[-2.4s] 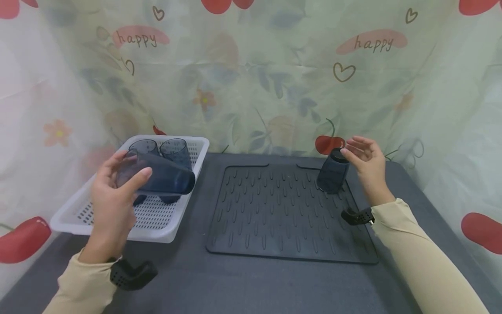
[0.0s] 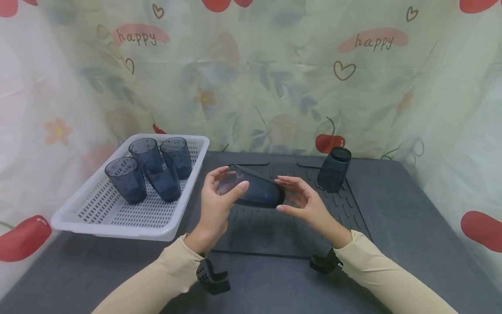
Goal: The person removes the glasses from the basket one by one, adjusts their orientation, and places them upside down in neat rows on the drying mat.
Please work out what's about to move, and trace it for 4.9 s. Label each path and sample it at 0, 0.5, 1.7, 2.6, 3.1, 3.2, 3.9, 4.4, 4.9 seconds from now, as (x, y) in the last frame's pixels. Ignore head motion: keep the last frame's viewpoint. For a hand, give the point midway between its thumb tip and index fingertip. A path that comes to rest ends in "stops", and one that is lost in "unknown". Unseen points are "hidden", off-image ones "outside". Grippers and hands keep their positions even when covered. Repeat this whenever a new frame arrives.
dark blue translucent glass: (254, 189) (260, 192) (267, 194) (277, 201) (279, 201) (280, 201) (285, 195) (290, 190) (296, 176)
left hand: (238, 175) (244, 177) (250, 183) (270, 208) (269, 209) (268, 210) (257, 220) (256, 226) (256, 227)
right hand: (278, 192) (273, 195) (278, 196) (286, 184) (286, 183) (287, 183) (292, 179) (295, 174) (299, 160)

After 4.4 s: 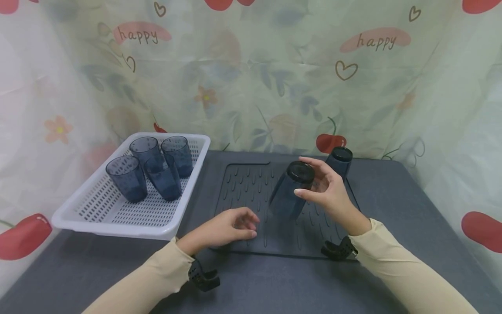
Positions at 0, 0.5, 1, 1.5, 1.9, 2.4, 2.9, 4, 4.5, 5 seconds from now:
dark blue translucent glass: (291, 190) (297, 176) (299, 167) (298, 159) (297, 158) (297, 161) (294, 167) stops
right hand: (297, 174) (301, 159) (302, 151) (300, 144) (299, 144) (298, 146) (296, 152) stops

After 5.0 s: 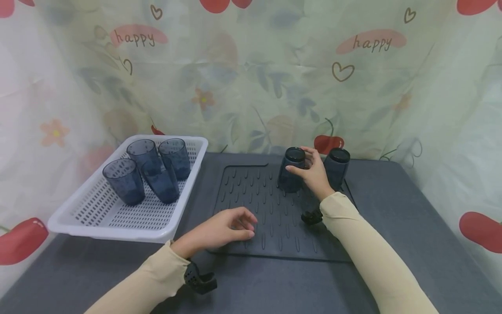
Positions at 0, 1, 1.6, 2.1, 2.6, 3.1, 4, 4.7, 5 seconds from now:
left hand: (255, 225) (224, 188) (185, 163) (162, 152) (136, 144) (121, 146) (125, 158) (127, 162) (126, 165)

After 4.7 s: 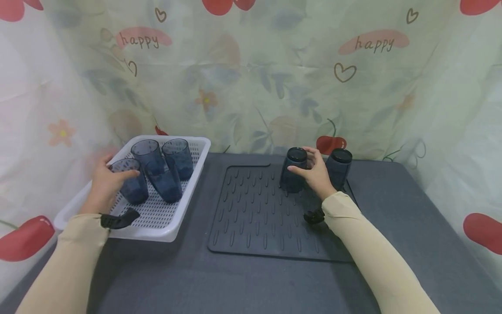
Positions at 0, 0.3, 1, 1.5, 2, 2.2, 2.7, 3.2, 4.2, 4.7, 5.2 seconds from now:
dark blue translucent glass: (129, 181) (129, 181) (129, 181) (129, 181) (129, 181) (129, 181) (128, 182) (129, 182) (124, 184) (121, 177) (114, 169)
left hand: (131, 162) (130, 165) (129, 168) (129, 168) (129, 169) (129, 170) (129, 170) (129, 170) (122, 170) (117, 163) (111, 155)

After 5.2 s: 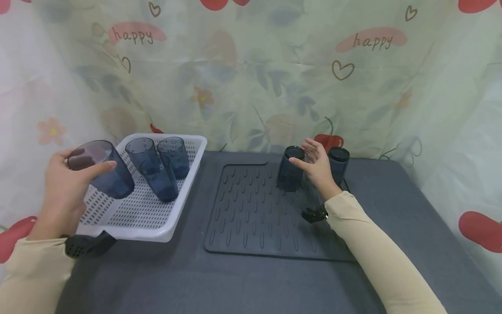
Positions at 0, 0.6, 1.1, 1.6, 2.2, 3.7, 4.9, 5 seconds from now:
dark blue translucent glass: (106, 169) (124, 156) (158, 159) (191, 166) (227, 168) (253, 175) (260, 177) (262, 178)
left hand: (104, 154) (114, 145) (145, 147) (175, 155) (210, 159) (237, 166) (242, 167) (242, 168)
right hand: (298, 148) (300, 147) (300, 147) (297, 152) (285, 159) (265, 179) (269, 182) (271, 181)

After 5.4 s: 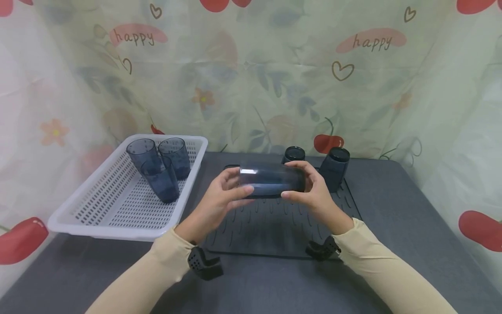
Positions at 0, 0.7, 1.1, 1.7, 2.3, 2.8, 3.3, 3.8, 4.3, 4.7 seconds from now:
dark blue translucent glass: (269, 181) (270, 187) (271, 190) (275, 191) (275, 185) (269, 180) (261, 174) (259, 170) (256, 169) (255, 169)
left hand: (248, 177) (257, 198) (260, 202) (257, 206) (256, 225) (258, 237) stops
right hand: (282, 177) (285, 176) (281, 175) (283, 174) (282, 169) (273, 165) (264, 160) (261, 157) (257, 155) (256, 156)

